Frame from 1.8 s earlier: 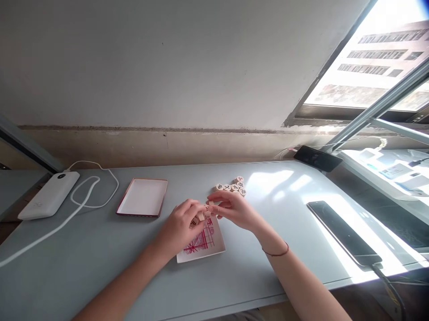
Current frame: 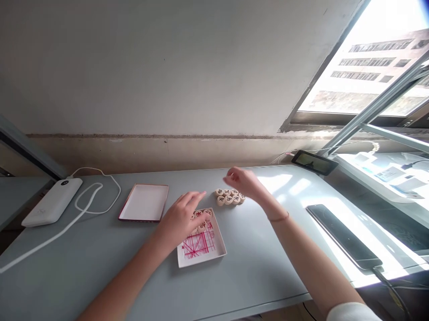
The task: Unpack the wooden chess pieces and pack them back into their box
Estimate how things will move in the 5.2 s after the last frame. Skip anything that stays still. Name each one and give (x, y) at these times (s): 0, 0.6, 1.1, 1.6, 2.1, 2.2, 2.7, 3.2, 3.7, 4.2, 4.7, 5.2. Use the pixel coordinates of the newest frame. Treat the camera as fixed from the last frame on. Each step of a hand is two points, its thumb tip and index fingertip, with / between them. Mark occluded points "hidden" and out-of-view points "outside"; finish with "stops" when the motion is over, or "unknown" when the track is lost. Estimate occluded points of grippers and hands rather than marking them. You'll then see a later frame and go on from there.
round wooden piece, red character: (228, 179) (223, 197) (213, 222) (209, 219) stops
round wooden piece, black character: (220, 192) (220, 192) (220, 192) (220, 192) (211, 193) (198, 203) (201, 222) (195, 237) (182, 238) (185, 234) stops
round wooden piece, black character: (227, 193) (227, 193) (227, 193) (227, 193) (227, 193) (227, 193) (227, 193) (227, 193) (227, 193) (226, 190) (227, 187) (206, 205)
left hand: (207, 214)/(209, 195) (211, 229)/(212, 236) (191, 232)/(195, 214) (182, 232)/(187, 217) (191, 219)/(190, 203) (195, 220)/(196, 205) (181, 235)/(190, 232) (178, 241)/(183, 244) (176, 225)/(180, 229) (187, 279)/(197, 225) (191, 266)/(198, 217) (203, 222)/(205, 198)
right hand: (225, 180)/(227, 181) (222, 202)/(222, 197) (216, 231)/(212, 231) (213, 207)/(213, 201) (209, 195)/(208, 195) (197, 207)/(197, 203) (198, 222)/(198, 218) (199, 244)/(186, 241) (186, 245)/(186, 246) (223, 193)/(224, 189) (221, 192)/(222, 184) (202, 209)/(203, 205)

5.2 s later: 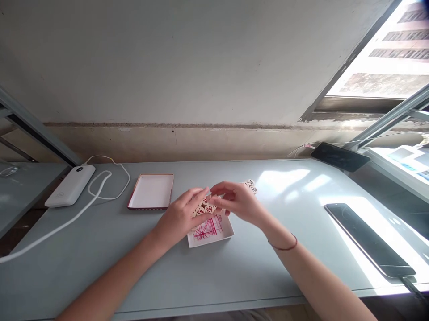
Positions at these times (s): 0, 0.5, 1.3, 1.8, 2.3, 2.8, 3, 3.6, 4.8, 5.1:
white chess box base: (208, 222) (207, 220) (205, 221) (209, 220) (214, 228) stops
round wooden piece, black character: (213, 196) (223, 199) (203, 221) (206, 225) stops
round wooden piece, black character: (242, 184) (242, 184) (242, 184) (245, 183) (248, 182) (244, 180) (243, 181) (233, 180) (235, 194) (232, 210)
left hand: (210, 213)/(213, 189) (201, 229)/(202, 231) (203, 232)/(205, 201) (207, 230)/(205, 198) (209, 235)/(213, 203) (209, 237)/(212, 204) (210, 236)/(211, 204) (210, 236)/(212, 205) (220, 228)/(229, 233) (215, 232)/(222, 235)
right hand: (210, 200)/(210, 196) (220, 202)/(218, 200) (210, 226)/(213, 227) (222, 200)/(222, 200) (240, 185)/(239, 184) (240, 183)/(238, 180) (239, 183)/(238, 182) (230, 180)/(230, 180) (233, 198)/(229, 191) (236, 214)/(232, 213)

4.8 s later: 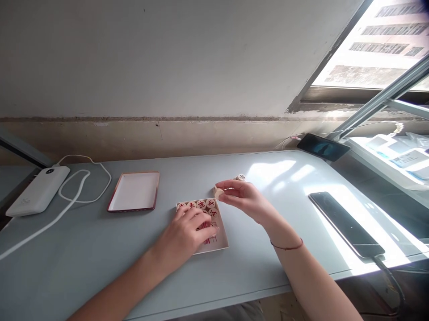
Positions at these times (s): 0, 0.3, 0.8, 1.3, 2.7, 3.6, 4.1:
round wooden piece, black character: (219, 193) (214, 210) (202, 227) (197, 222) stops
round wooden piece, black character: (241, 177) (241, 177) (241, 177) (241, 177) (226, 187) (212, 215) (212, 215)
left hand: (207, 227)/(216, 231) (202, 231)/(209, 233) (201, 239)/(204, 205) (200, 235)/(203, 204) (216, 230)/(220, 237) (193, 248)/(201, 200) (192, 227)/(197, 200)
right hand: (219, 195)/(215, 188) (223, 211)/(218, 210) (213, 230)/(214, 240) (235, 174)/(236, 172) (224, 191)/(225, 185) (217, 205)/(211, 193) (222, 193)/(215, 187)

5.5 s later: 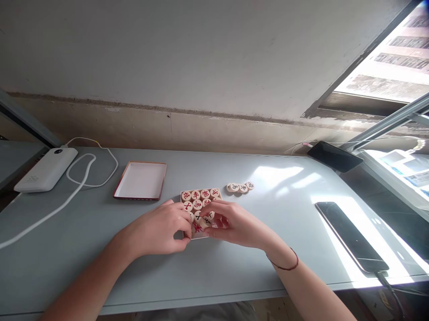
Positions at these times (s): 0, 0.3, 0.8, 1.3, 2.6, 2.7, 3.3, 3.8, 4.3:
round wooden piece, black character: (207, 220) (197, 230) (194, 229) (190, 227) stops
round wooden piece, black character: (233, 186) (233, 186) (233, 186) (231, 184) (219, 212) (218, 213) (202, 226) (199, 222) (199, 222)
left hand: (184, 238)/(188, 250) (179, 216)/(182, 223) (191, 218)/(202, 211) (196, 241)/(209, 200) (202, 232)/(205, 224) (201, 232)/(204, 226) (196, 235)/(204, 212) (201, 240)/(208, 213) (199, 229)/(207, 194)
right hand: (206, 233)/(202, 222) (192, 241)/(196, 230) (216, 209)/(208, 210) (229, 189)/(225, 184) (213, 218)/(214, 213) (213, 222)/(213, 216) (202, 240)/(204, 230) (238, 193)/(231, 182) (231, 189)/(227, 186)

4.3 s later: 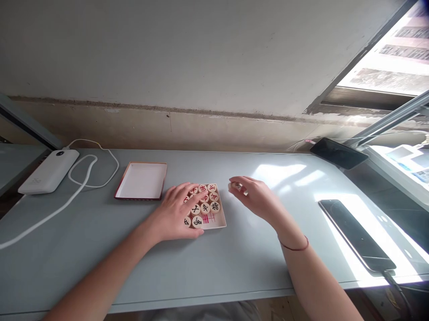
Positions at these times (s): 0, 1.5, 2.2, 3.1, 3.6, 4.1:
white chess box base: (202, 208) (200, 206) (199, 194) (197, 193) stops
round wooden piece, black character: (235, 186) (209, 218) hidden hidden hidden hidden
round wooden piece, black character: (251, 184) (251, 184) (223, 192) (222, 202) (216, 204) (210, 204)
left hand: (200, 229)/(208, 193) (203, 226)/(206, 190) (221, 201)/(225, 183) (210, 211)/(209, 205) (209, 210)/(210, 200) (203, 212)/(209, 190)
right hand: (232, 188)/(228, 185) (215, 212)/(212, 210) (221, 192)/(218, 190) (220, 208)/(213, 208) (215, 212)/(214, 210) (221, 210)/(209, 212)

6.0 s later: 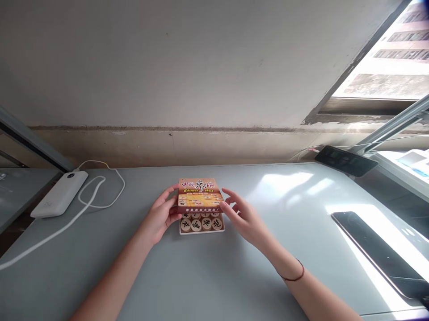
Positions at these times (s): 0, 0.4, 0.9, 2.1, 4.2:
Chinese chess box lid: (200, 195) (201, 204) (200, 210) (202, 196) (202, 196)
left hand: (181, 193)/(180, 186) (185, 200)/(185, 196) (186, 211)/(184, 216) (176, 184)/(173, 195) (175, 186)/(172, 195)
right hand: (221, 203)/(219, 192) (222, 205)/(216, 199) (218, 219)/(214, 206) (228, 183)/(229, 189) unknown

